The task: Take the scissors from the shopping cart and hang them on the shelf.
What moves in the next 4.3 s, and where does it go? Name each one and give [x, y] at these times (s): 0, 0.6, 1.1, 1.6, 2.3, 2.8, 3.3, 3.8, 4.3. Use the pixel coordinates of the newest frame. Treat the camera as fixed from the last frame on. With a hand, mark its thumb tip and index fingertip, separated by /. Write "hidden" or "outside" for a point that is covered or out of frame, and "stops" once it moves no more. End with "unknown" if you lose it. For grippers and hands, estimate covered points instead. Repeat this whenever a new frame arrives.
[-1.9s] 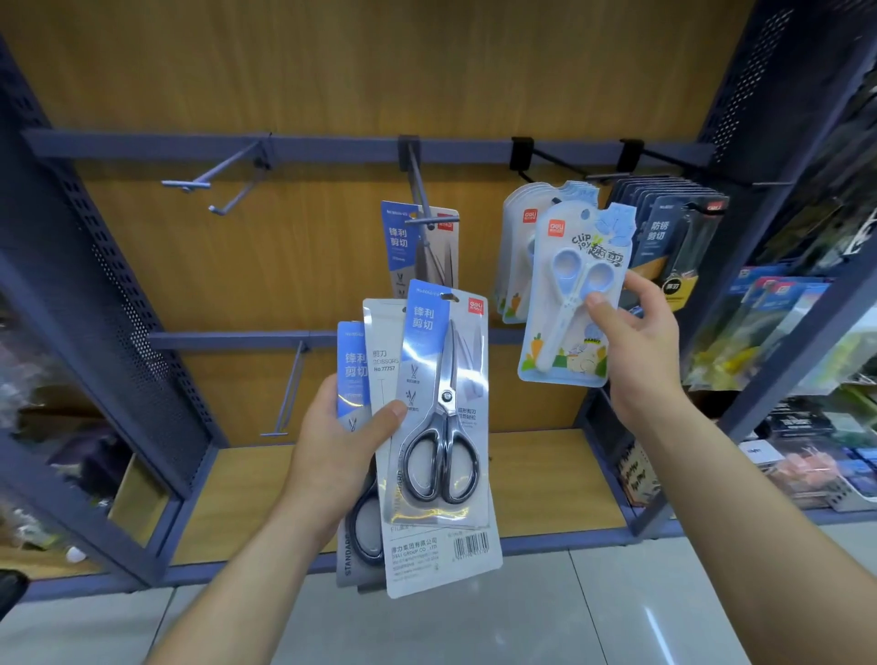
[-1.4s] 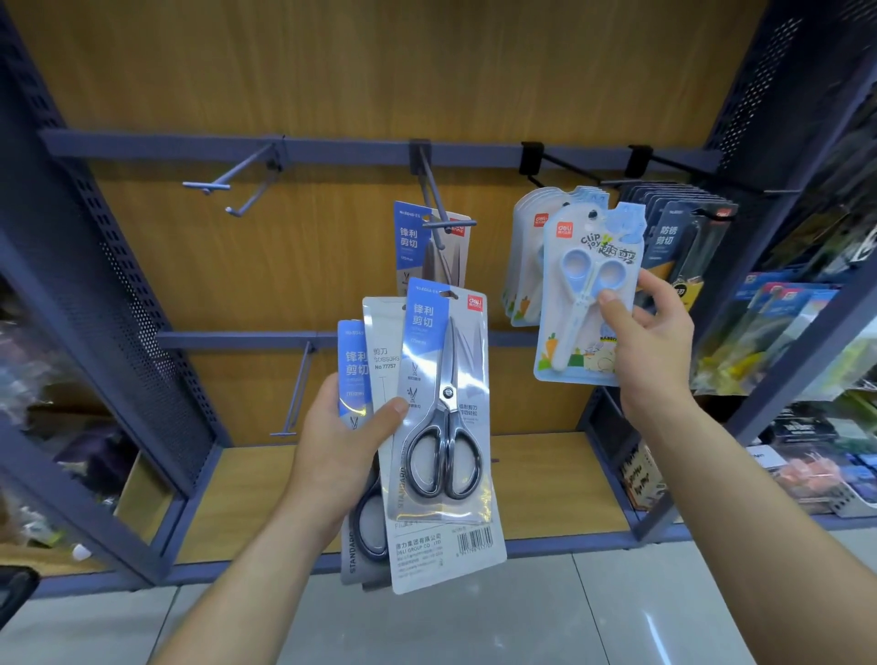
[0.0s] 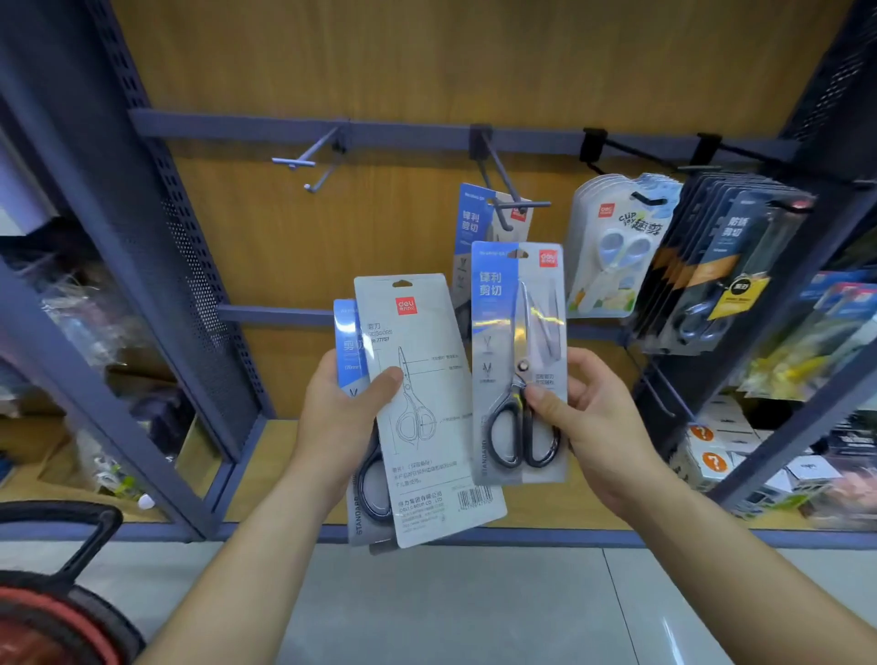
black scissors in blue-white pack: [519, 363] [509, 332] [510, 328] [510, 336] [490, 287] [489, 255] stops
dark scissors pack with yellow label: [426, 409] [380, 416] [379, 415] [381, 414] [396, 412] [452, 424] [511, 392] [465, 404] [467, 417]
navy scissors in blue-white pack: [359, 422] [308, 431] [306, 429] [307, 428] [324, 429] [383, 446] [378, 427] [415, 441] [421, 463]
left hand: [397, 370]/[386, 353] [343, 377]/[332, 356] [343, 375]/[331, 356] [343, 375]/[333, 356] [363, 375]/[352, 355] [412, 379]/[404, 371] [369, 373]/[364, 360] [413, 388]/[411, 368] [451, 408]/[437, 383]
right hand: [528, 391]/[535, 362] [511, 368]/[526, 336] [511, 356]/[528, 313] [517, 370]/[534, 325] [493, 312]/[505, 278] [450, 437]/[472, 410] [509, 398]/[521, 375] [481, 385]/[445, 372] [442, 425]/[490, 378]

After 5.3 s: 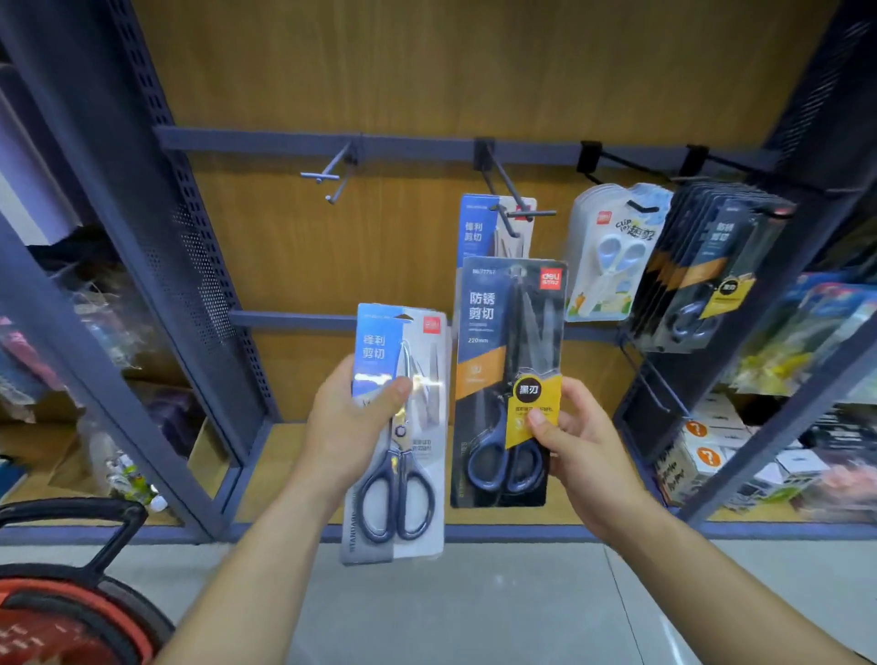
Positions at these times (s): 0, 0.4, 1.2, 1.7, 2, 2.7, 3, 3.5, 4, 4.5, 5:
dark scissors pack with yellow label: [507, 384] [758, 337] [727, 289] [716, 284] stops
navy scissors in blue-white pack: [397, 432] [627, 413] [648, 392] [620, 400] [582, 387] [516, 329] [497, 297] [497, 263] [497, 263] hidden hidden
navy scissors in blue-white pack: hidden hidden hidden [521, 409] [494, 406] [410, 401] [411, 400] [445, 403] [517, 334] [498, 288] [500, 283]
left hand: [402, 374]/[400, 355] [592, 372]/[587, 351] [601, 354]/[592, 338] [571, 359]/[556, 348] [512, 353]/[523, 348] [394, 341]/[408, 337] [394, 340]/[408, 334] [430, 337]/[440, 336] [455, 368]/[460, 363] [448, 375]/[447, 362] [225, 520]/[205, 467]
right hand: [527, 413]/[525, 391] [765, 372]/[765, 346] [732, 310]/[740, 291] [585, 427]/[593, 404] [563, 416]/[574, 399] [532, 343]/[530, 324] [507, 305]/[508, 309] [464, 421]/[467, 405] [537, 348]/[534, 329] [506, 308]/[515, 306] [285, 499]/[298, 437]

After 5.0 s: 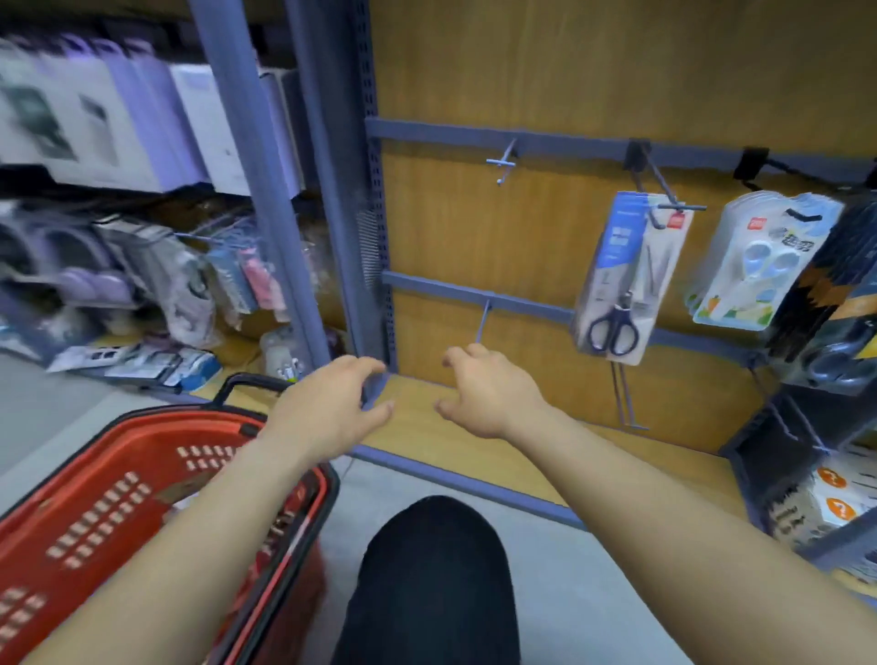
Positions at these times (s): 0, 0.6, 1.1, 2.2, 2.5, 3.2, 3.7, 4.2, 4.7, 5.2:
black scissors in red-white pack: hidden [197, 542] [229, 528] [127, 584] [93, 564] [332, 389] [519, 272] [510, 251] [496, 241] [481, 211]
red scissors in red-white pack: hidden hidden [186, 558] [70, 618] [23, 603] [249, 414] [414, 326] [418, 323] [424, 327] [427, 328]
left hand: [398, 400]/[384, 365] [67, 661]/[47, 632] [206, 558]/[172, 555] [121, 588]/[87, 579] [97, 581]/[51, 550] [274, 418]/[244, 379] [418, 328]/[384, 294] [420, 330]/[387, 292] [427, 338]/[395, 297] [436, 337]/[399, 299]
right hand: [435, 400]/[446, 362] [169, 579]/[198, 520] [237, 530]/[253, 510] [139, 581]/[141, 580] [133, 558]/[150, 542] [349, 375]/[357, 374] [528, 304]/[530, 268] [523, 282]/[530, 239] [500, 269]/[522, 243] [444, 364]/[453, 345]

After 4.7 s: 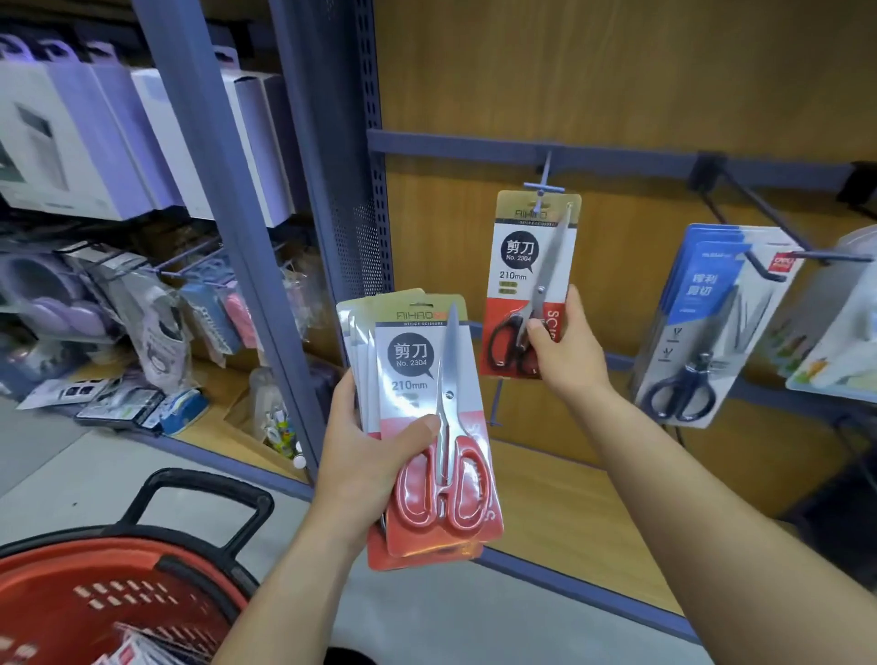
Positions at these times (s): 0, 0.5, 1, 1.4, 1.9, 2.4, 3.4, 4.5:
black scissors in red-white pack: [529, 285] [521, 262] [521, 262] [521, 262] [521, 262] hidden hidden hidden
red scissors in red-white pack: [434, 422] [440, 424] [499, 407] [538, 334] [529, 296] [511, 246] hidden hidden
black scissors in red-white pack: hidden hidden [417, 437] [411, 439] [412, 439] [431, 436] [533, 317] [522, 275]
red scissors in red-white pack: hidden hidden hidden hidden hidden hidden [399, 432] [428, 432]
left hand: [439, 424]/[396, 366] [450, 423]/[401, 367] [421, 422]/[386, 372] [413, 420]/[378, 372] [414, 419]/[380, 370] [433, 418]/[396, 368] [402, 405]/[379, 374] [406, 399]/[385, 371]
right hand: [532, 317]/[558, 283] [462, 463]/[474, 434] [509, 442]/[524, 421] [552, 381]/[570, 357] [542, 329]/[559, 310] [437, 484]/[456, 450] [543, 358]/[560, 334] [452, 446]/[472, 436]

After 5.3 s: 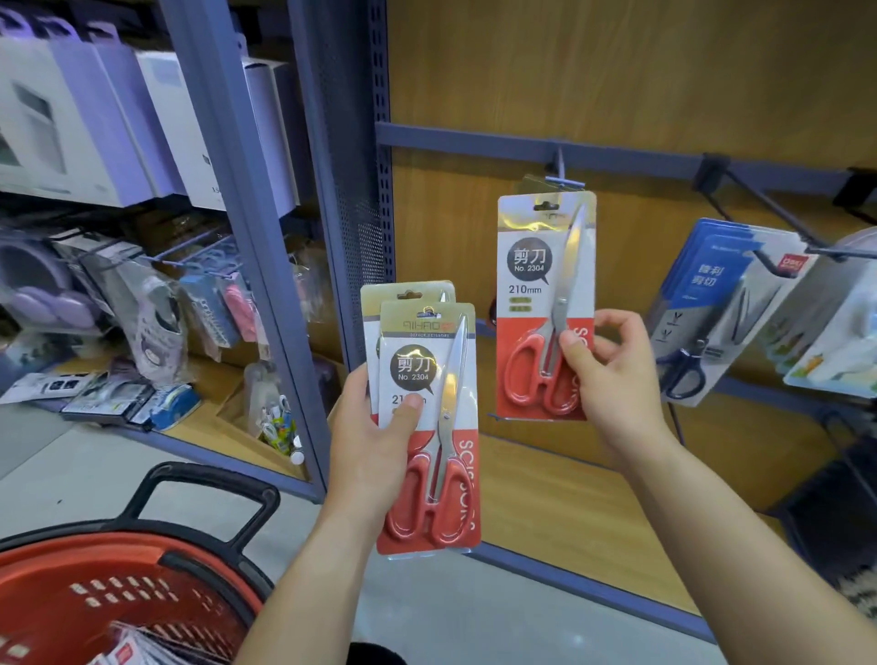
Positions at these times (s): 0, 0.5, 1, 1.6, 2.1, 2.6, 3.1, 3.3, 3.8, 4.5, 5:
red scissors in red-white pack: [544, 306] [541, 271] [491, 278] [491, 278] [491, 278] hidden hidden hidden hidden hidden hidden
red scissors in red-white pack: [429, 428] [433, 425] [453, 427] [547, 306] [539, 295] [531, 253] [531, 253] hidden hidden hidden hidden
red scissors in red-white pack: [381, 398] [384, 398] [393, 397] [416, 396] [422, 396] [433, 394] [478, 381] [535, 320] [539, 281] [523, 271] [523, 271]
left hand: [413, 392]/[403, 361] [417, 390]/[402, 362] [420, 386]/[405, 363] [400, 382]/[395, 365] [404, 383]/[397, 362] [415, 389]/[413, 375] [441, 385]/[434, 374] [451, 394]/[440, 364] [462, 392]/[448, 363] outside outside
right hand: [567, 329]/[587, 324] [548, 311]/[580, 302] [468, 450]/[480, 420] [557, 328]/[574, 303] [554, 305]/[570, 288] [467, 412]/[465, 398] [500, 405]/[501, 396] [548, 344]/[553, 337] [552, 301]/[558, 302] outside/[171, 597] outside/[145, 661]

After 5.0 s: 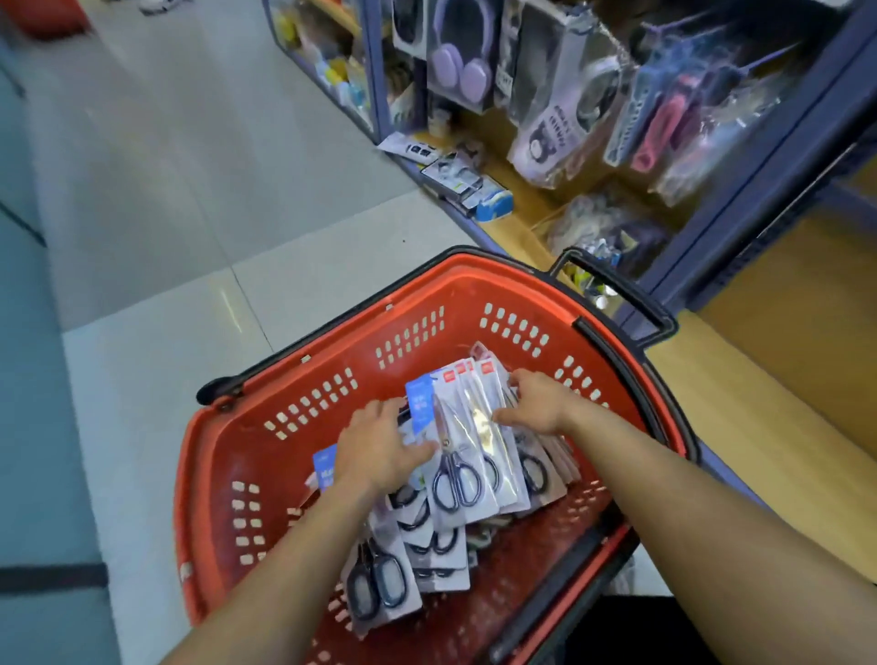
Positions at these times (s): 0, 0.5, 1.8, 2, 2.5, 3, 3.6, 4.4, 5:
navy scissors in blue-white pack: [451, 447] [467, 446] [561, 367] [677, 337] outside hidden hidden hidden hidden
stack of blue-white scissors packs: [496, 436] [511, 443] [521, 374] [589, 340] outside outside outside outside outside
left hand: [434, 440]/[401, 397] [467, 422]/[439, 383] [542, 378]/[534, 357] [623, 345]/[620, 324] outside outside outside outside outside
right hand: [491, 417]/[511, 382] [490, 417]/[496, 393] [562, 326]/[562, 304] [678, 316]/[686, 280] outside outside outside outside outside

